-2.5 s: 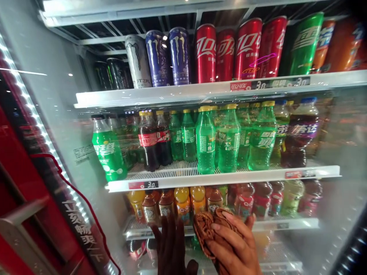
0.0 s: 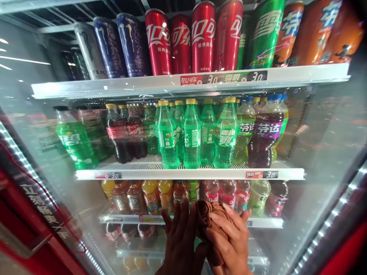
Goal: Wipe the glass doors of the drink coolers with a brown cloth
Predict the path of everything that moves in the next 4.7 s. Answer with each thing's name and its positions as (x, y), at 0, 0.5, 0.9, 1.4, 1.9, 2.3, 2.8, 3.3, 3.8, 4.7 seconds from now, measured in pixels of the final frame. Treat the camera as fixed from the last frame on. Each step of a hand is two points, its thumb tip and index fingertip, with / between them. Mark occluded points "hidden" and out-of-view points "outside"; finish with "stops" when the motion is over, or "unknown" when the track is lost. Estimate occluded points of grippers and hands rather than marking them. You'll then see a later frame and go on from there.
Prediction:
brown cloth: (211, 222) (223, 222) (233, 225) (244, 217) (274, 218) (287, 218) (310, 220) (322, 225) (312, 239) (274, 244)
left hand: (197, 237)/(192, 211) (208, 240)/(201, 211) (215, 233)/(213, 212) (222, 228)/(219, 209) (238, 231)/(236, 213) (255, 234)/(254, 216) (273, 238)/(272, 217) (278, 240)/(278, 219) (267, 246)/(269, 227) (242, 252)/(243, 235)
right hand: (217, 242)/(208, 233) (228, 236)/(219, 231) (239, 236)/(232, 233) (254, 231)/(247, 227) (276, 228)/(276, 226) (289, 231)/(290, 225) (311, 233)/(315, 226) (318, 233)/(332, 229) (309, 248)/(315, 244) (281, 259)/(276, 254)

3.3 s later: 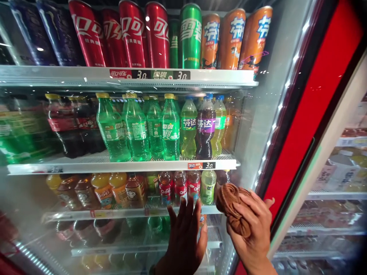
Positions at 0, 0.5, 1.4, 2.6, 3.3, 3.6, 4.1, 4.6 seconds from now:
brown cloth: (232, 206) (227, 220) (200, 227) (155, 238) (132, 243) (107, 237) (81, 242) (74, 239)
left hand: (204, 223)/(199, 204) (198, 229)/(193, 212) (177, 237)/(173, 221) (140, 247)/(139, 228) (111, 247)/(99, 233) (98, 247)/(85, 233) (78, 248)/(61, 234) (63, 251)/(49, 233)
right hand: (230, 214)/(235, 209) (225, 227)/(226, 222) (204, 239)/(197, 235) (156, 254)/(148, 255) (132, 257)/(121, 254) (108, 253)/(98, 248) (79, 257)/(69, 252) (71, 256)/(60, 250)

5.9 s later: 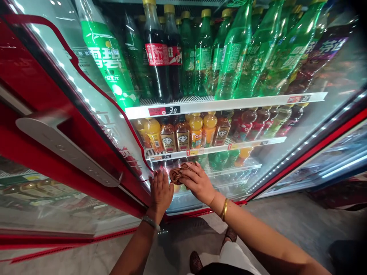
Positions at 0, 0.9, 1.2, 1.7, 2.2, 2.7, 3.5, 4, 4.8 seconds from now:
brown cloth: (178, 176) (202, 172) (202, 167) (200, 170) (223, 172) (235, 173) (239, 169) (252, 166) (261, 165)
left hand: (170, 182)/(165, 170) (182, 180)/(180, 172) (188, 179)/(184, 172) (187, 180)/(184, 172) (205, 178)/(203, 169) (216, 180)/(215, 170) (219, 180)/(220, 171) (228, 176)/(230, 168) (252, 174)/(257, 165)
right hand: (182, 182)/(176, 180) (202, 179)/(200, 179) (207, 175)/(204, 175) (203, 177)/(200, 176) (220, 176)/(221, 174) (231, 177)/(234, 173) (236, 174)/(236, 172) (247, 172)/(249, 170) (263, 171)/(263, 169)

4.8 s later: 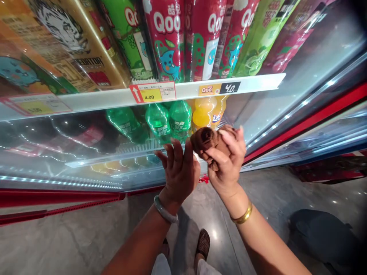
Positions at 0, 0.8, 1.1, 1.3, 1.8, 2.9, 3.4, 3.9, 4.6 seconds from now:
brown cloth: (208, 142) (232, 151) (234, 156) (221, 156) (210, 161) (166, 171) (145, 178) (119, 184) (96, 182)
left hand: (193, 159)/(188, 143) (220, 157)/(229, 142) (213, 161)/(217, 149) (211, 163)/(211, 151) (196, 166)/(195, 156) (144, 173)/(133, 164) (122, 178)/(101, 175) (107, 183)/(82, 181) (90, 184)/(61, 188)
right hand: (210, 155)/(207, 151) (231, 157)/(232, 154) (229, 160)/(235, 156) (220, 162)/(219, 159) (210, 165)/(209, 164) (165, 174)/(161, 173) (145, 182)/(138, 181) (121, 187)/(111, 188) (100, 189)/(91, 192)

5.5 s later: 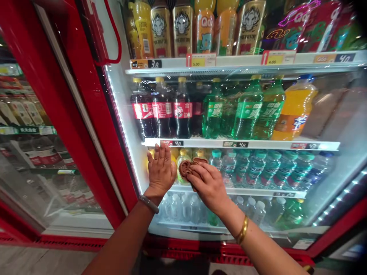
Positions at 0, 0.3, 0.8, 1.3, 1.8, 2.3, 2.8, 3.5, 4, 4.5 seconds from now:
brown cloth: (190, 168) (184, 163) (204, 168) (220, 171) (237, 161) (244, 163) (253, 168) (275, 168) (288, 163) (297, 164)
left hand: (172, 162)/(166, 145) (183, 172)/(176, 157) (197, 174)/(192, 158) (202, 176)/(198, 159) (220, 178)/(220, 163) (233, 178)/(232, 160) (239, 181)/(236, 163) (242, 183)/(243, 167) (264, 182)/(271, 165) (270, 184)/(279, 165)
right hand: (191, 176)/(187, 172) (189, 172)/(185, 166) (207, 178)/(203, 172) (220, 178)/(217, 173) (240, 172)/(237, 165) (249, 174)/(246, 166) (258, 178)/(254, 171) (278, 181)/(274, 171) (290, 176)/(288, 165) (295, 176)/(295, 167)

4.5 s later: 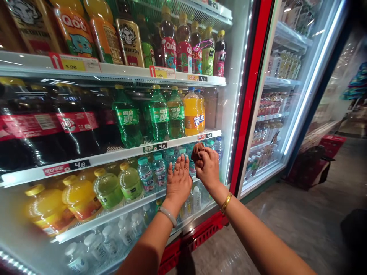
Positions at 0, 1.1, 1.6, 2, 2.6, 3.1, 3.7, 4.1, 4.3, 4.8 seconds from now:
brown cloth: (198, 154) (196, 177) (187, 188) (169, 189) (158, 193) (142, 200) (108, 205) (82, 221) (44, 240) (26, 264)
left hand: (188, 175)/(188, 159) (189, 187)/(187, 172) (175, 199)/(171, 184) (160, 203)/(155, 189) (139, 212)/(133, 197) (128, 217)/(116, 203) (92, 233)/(74, 219) (66, 248)/(41, 238) (56, 254)/(23, 245) (34, 274)/outside
right hand: (200, 163)/(197, 156) (200, 183)/(197, 178) (190, 192)/(186, 187) (176, 195)/(171, 189) (161, 199)/(155, 193) (149, 206)/(140, 200) (112, 218)/(102, 211) (88, 232)/(76, 224) (52, 255)/(39, 244) outside

